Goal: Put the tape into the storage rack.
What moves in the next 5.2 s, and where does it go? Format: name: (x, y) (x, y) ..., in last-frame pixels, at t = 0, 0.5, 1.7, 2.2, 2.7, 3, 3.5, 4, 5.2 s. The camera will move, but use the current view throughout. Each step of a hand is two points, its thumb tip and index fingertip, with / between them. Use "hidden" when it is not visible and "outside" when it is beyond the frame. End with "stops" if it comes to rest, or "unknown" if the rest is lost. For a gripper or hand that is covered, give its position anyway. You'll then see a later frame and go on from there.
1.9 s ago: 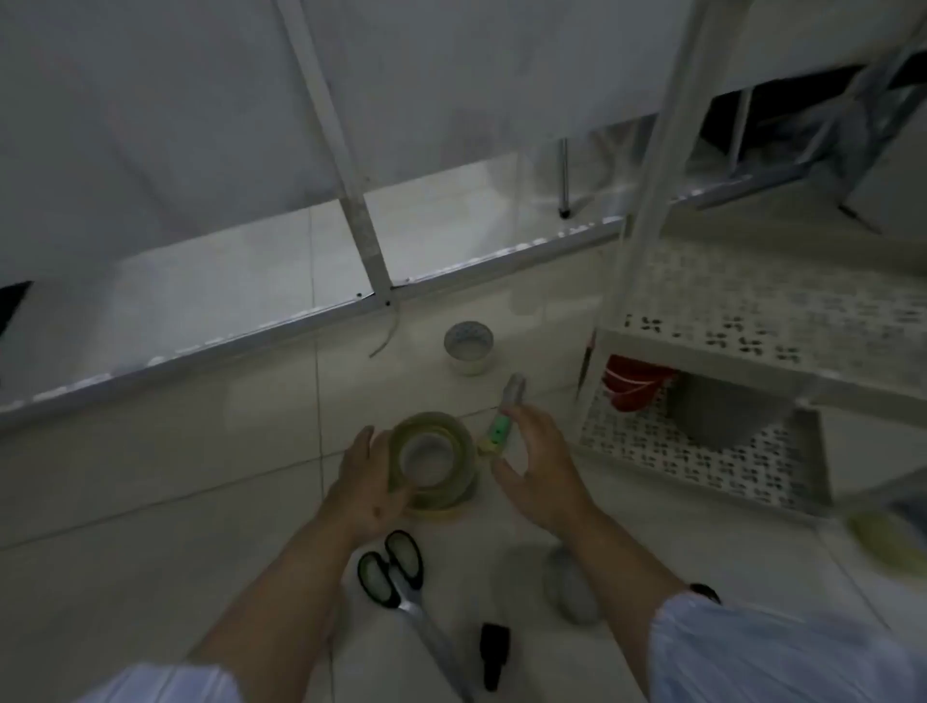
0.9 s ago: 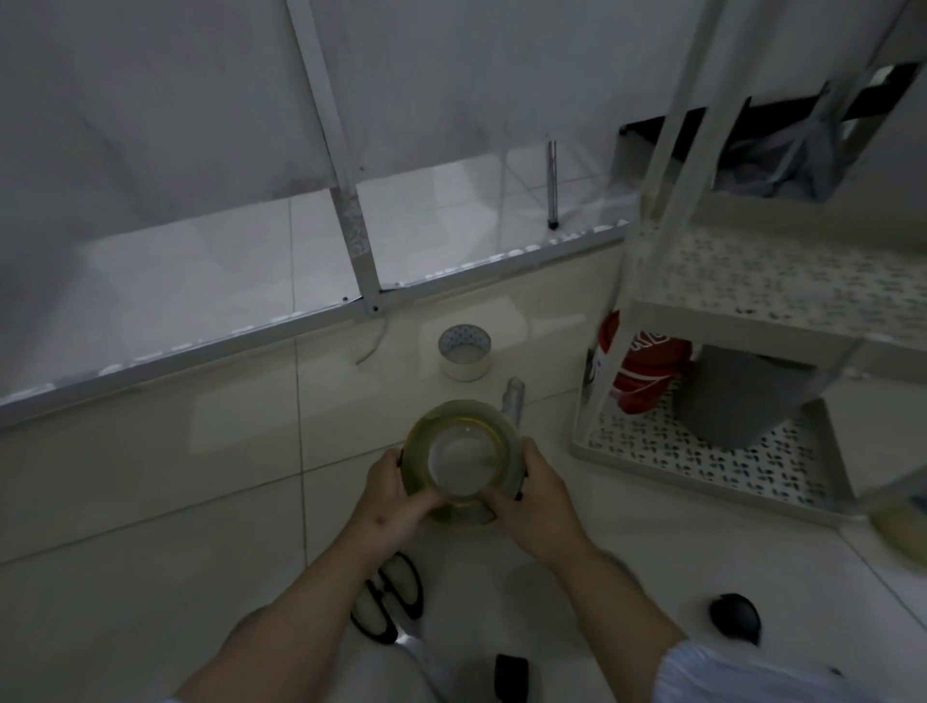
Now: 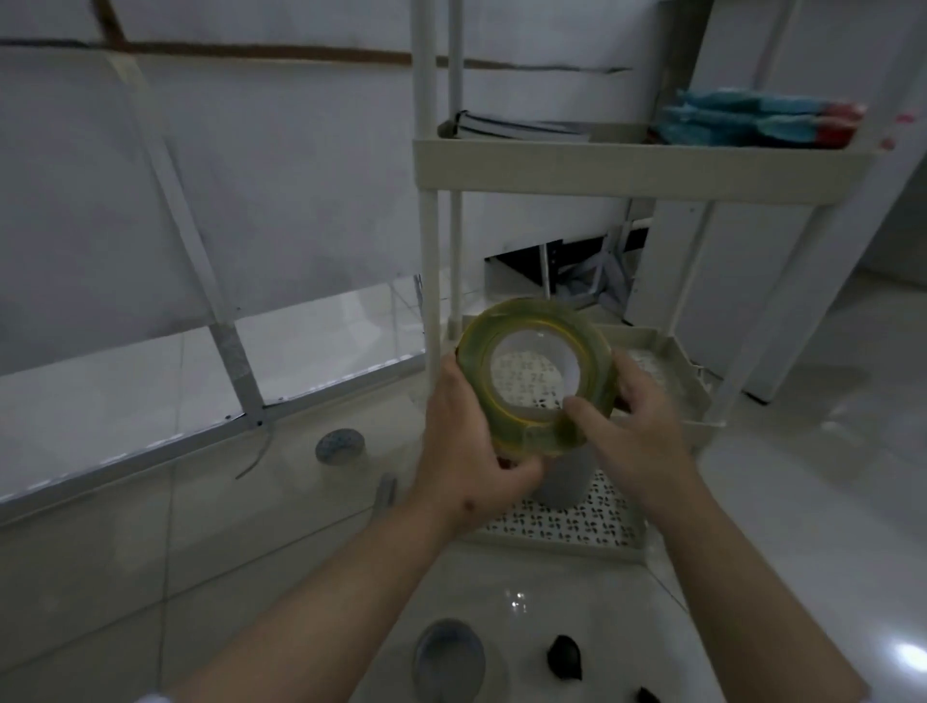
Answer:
yellow and black striped tape roll: (535, 375) (527, 346) (506, 352) stops
thick yellowish tape roll: hidden hidden hidden outside outside outside (844, 700) (675, 476) (581, 319)
left hand: (559, 442)/(491, 340) (529, 375)/(519, 320) (488, 506)/(487, 469) (536, 681)/(541, 608) outside/(725, 627) outside outside/(805, 701) (647, 474)/(580, 402) (563, 384)/(537, 335)
right hand: (558, 391)/(566, 354) (553, 340)/(561, 322) (523, 478)/(522, 470) (615, 666)/(606, 615) (799, 687)/(798, 636) outside (855, 682)/(846, 669) (673, 474)/(685, 430) (567, 343)/(589, 294)

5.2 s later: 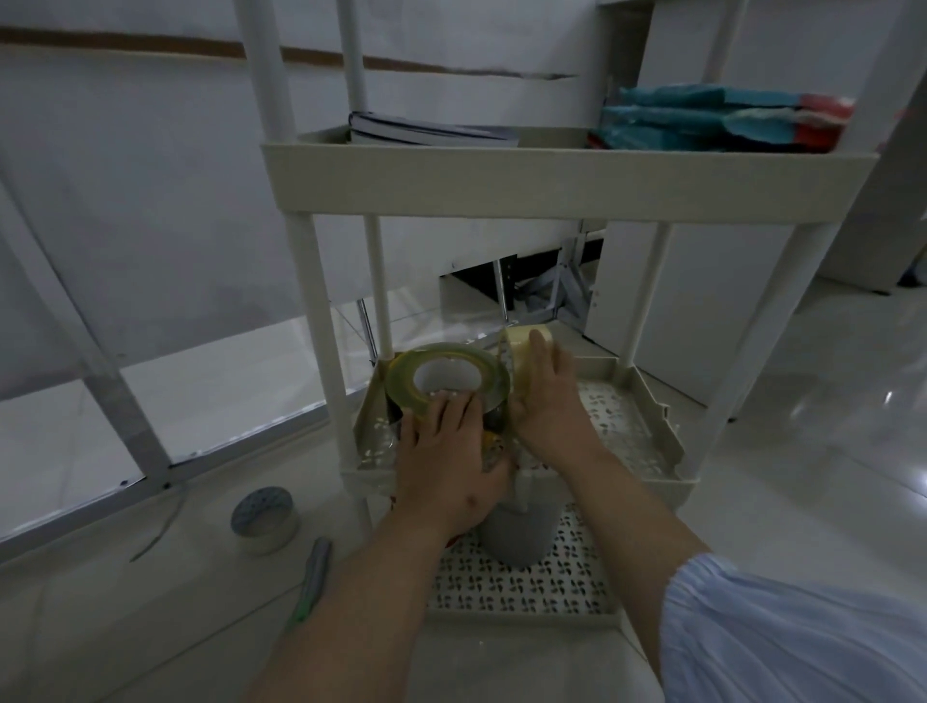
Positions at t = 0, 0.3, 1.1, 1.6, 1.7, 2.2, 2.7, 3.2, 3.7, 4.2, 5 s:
yellowish tape roll: (684, 599) (684, 599) (684, 599) (686, 593) (685, 591) (690, 630) outside (647, 516) (611, 371) (569, 364) (571, 376)
left hand: (510, 439)/(477, 378) (510, 439)/(479, 379) outside/(682, 588) (723, 677)/(688, 590) (721, 677)/(688, 595) outside/(726, 642) outside/(716, 680) (682, 600)/(635, 477) (588, 441)/(581, 358) (579, 431)/(564, 357) (560, 458)/(535, 383)
right hand: (514, 387)/(536, 327) (515, 399)/(536, 327) (725, 619)/(694, 580) (693, 612)/(704, 568) (692, 610)/(706, 569) (725, 628)/(730, 610) outside/(716, 669) (653, 580)/(653, 479) (629, 423)/(621, 339) (583, 395)/(591, 338) (578, 406)/(598, 324)

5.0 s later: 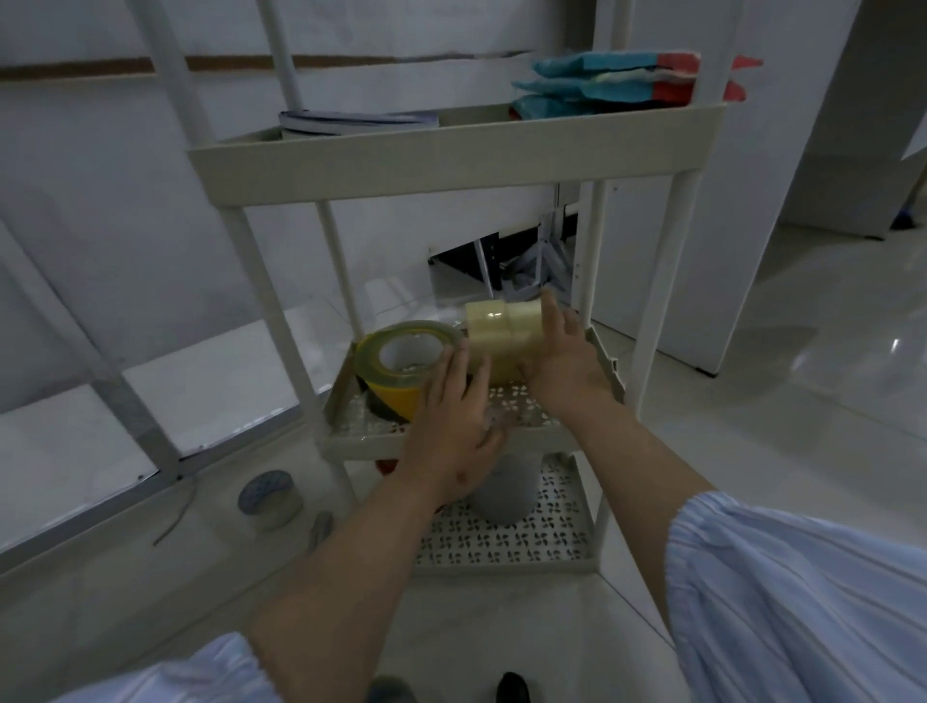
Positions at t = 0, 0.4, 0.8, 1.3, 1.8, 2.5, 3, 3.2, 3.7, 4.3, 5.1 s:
whitish clear tape roll: hidden hidden outside outside outside (223, 505) (545, 341) (570, 343) (563, 318) (560, 318) (572, 333)
left hand: (508, 409)/(484, 344) (351, 533)/(340, 443) outside/(207, 692) outside outside (287, 492)/(263, 441) (530, 417)/(507, 320) (542, 395)/(525, 313) (556, 397)/(535, 327) (550, 400)/(537, 328) (503, 439)/(491, 374)
right hand: (532, 364)/(543, 286) (438, 449)/(448, 386) (336, 680)/(343, 609) outside outside (303, 545)/(279, 440) (571, 401)/(553, 300) (605, 389)/(576, 303) (556, 359)/(554, 305) (565, 341)/(560, 310) (510, 410)/(505, 387)

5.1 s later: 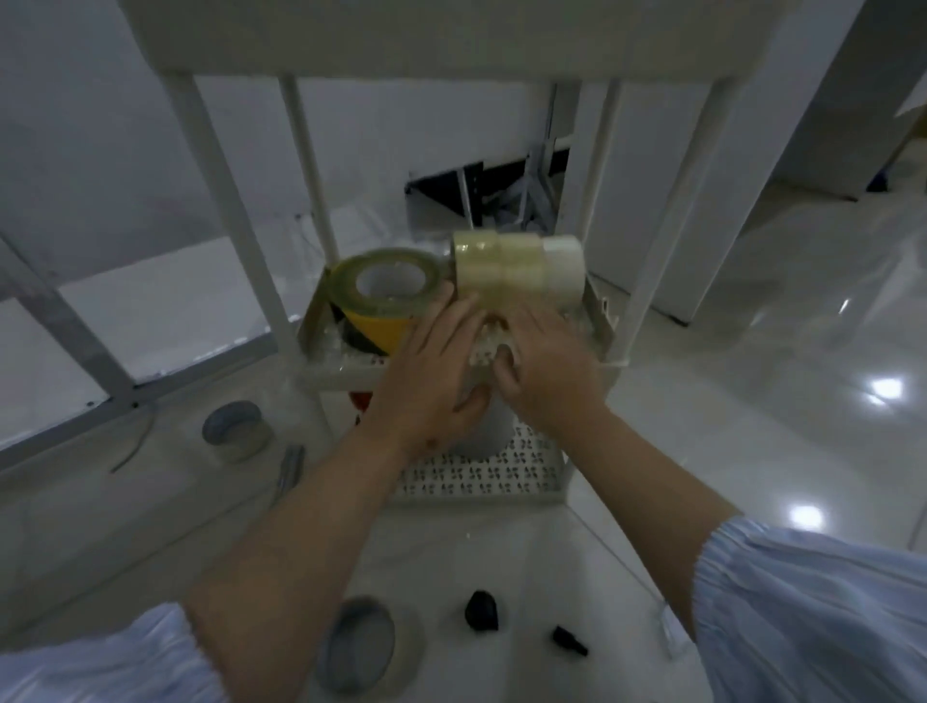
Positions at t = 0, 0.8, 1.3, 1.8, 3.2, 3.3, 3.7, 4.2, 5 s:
clear tape roll with patterned core: (365, 646) (359, 645) (388, 528) (487, 324) (479, 317) (478, 316) (480, 321) (485, 334) (489, 332)
left hand: (492, 375)/(481, 307) (347, 654)/(309, 603) (367, 528)/(347, 492) (477, 344)/(456, 290) (464, 313)/(452, 289) (465, 313)/(452, 286) (473, 333)/(456, 306) (472, 339)/(454, 303) (330, 446)/(351, 381)
right hand: (501, 345)/(496, 321) (369, 686)/(382, 583) (395, 577)/(412, 481) (496, 353)/(520, 290) (487, 326)/(499, 300) (487, 326)/(500, 301) (493, 344)/(504, 314) (498, 336)/(511, 321) (367, 397)/(380, 371)

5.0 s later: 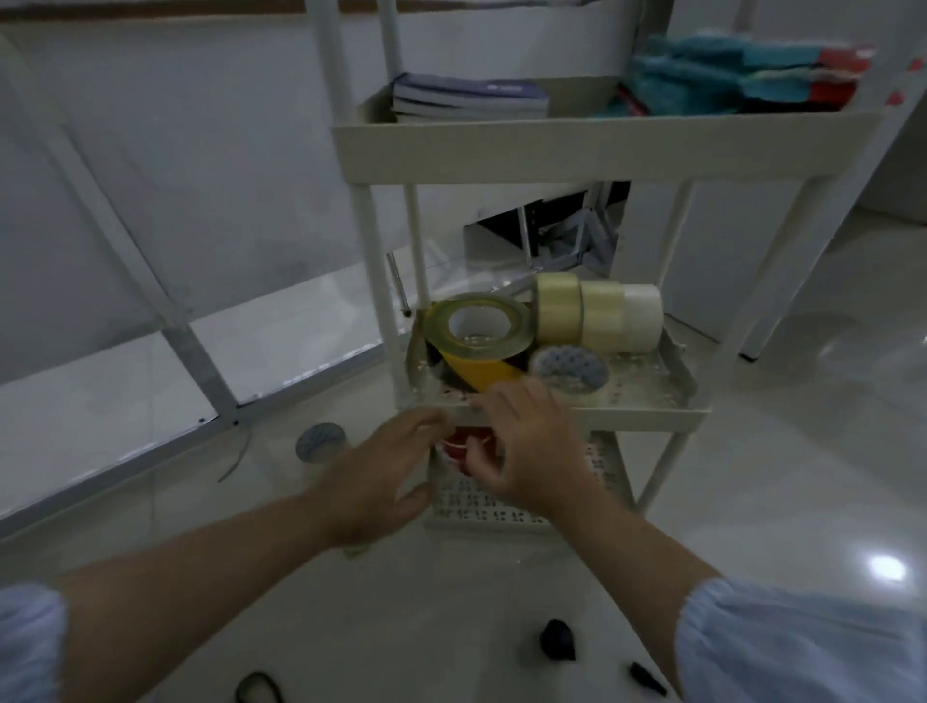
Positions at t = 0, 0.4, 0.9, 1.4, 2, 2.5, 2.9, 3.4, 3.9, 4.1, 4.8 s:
thin clear tape roll with patterned core: (322, 448) (322, 448) (322, 446) (329, 454) (330, 475) (476, 466) (642, 368) (646, 341) (661, 348) (660, 351) (645, 372)
left hand: (448, 480)/(458, 420) (302, 480)/(294, 449) (315, 453)/(312, 430) (319, 459)/(305, 452) (316, 509)/(299, 460) (464, 526)/(448, 424) (621, 429)/(634, 348) (622, 383)/(617, 311) (587, 389)/(607, 372) (574, 396)/(600, 373) (580, 393)/(609, 362)
right hand: (474, 436)/(481, 412) (306, 486)/(319, 463) (322, 469)/(348, 426) (331, 474)/(331, 437) (317, 501)/(339, 454) (470, 519)/(492, 429) (619, 414)/(652, 357) (653, 389)/(639, 379) (672, 428)/(667, 388) (659, 385)/(650, 351) (634, 415)/(621, 363)

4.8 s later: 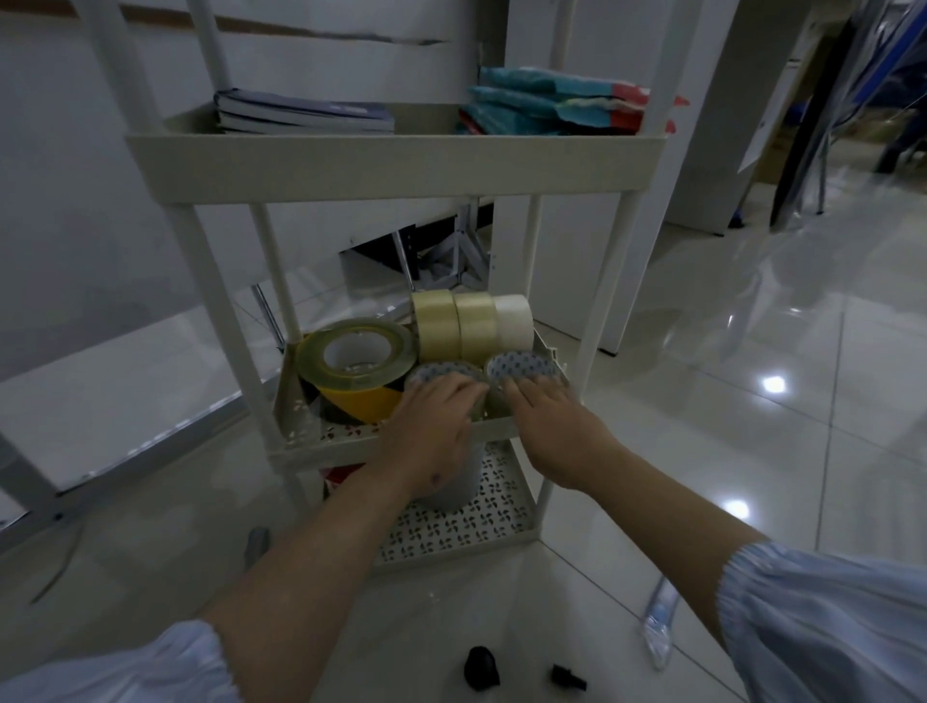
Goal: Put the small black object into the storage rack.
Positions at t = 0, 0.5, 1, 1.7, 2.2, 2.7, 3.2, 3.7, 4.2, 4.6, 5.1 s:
small round black cap: (481, 668) (481, 668) (490, 674) (453, 636) (360, 505) (326, 404) hidden hidden hidden hidden hidden
small black mount with stem: hidden hidden hidden hidden hidden hidden outside outside outside outside (331, 478)
left hand: (466, 407)/(489, 372) (473, 589)/(488, 553) outside/(501, 636) (456, 648)/(462, 599) (370, 517)/(372, 469) (328, 450)/(341, 398) (341, 514)/(331, 443) outside outside outside (338, 487)/(349, 441)
right hand: (518, 420)/(500, 371) (538, 588)/(528, 561) (558, 687)/(527, 642) (467, 552)/(446, 535) (355, 423)/(332, 401) (383, 411)/(349, 384) (361, 459)/(345, 442) outside outside outside (379, 466)/(346, 432)

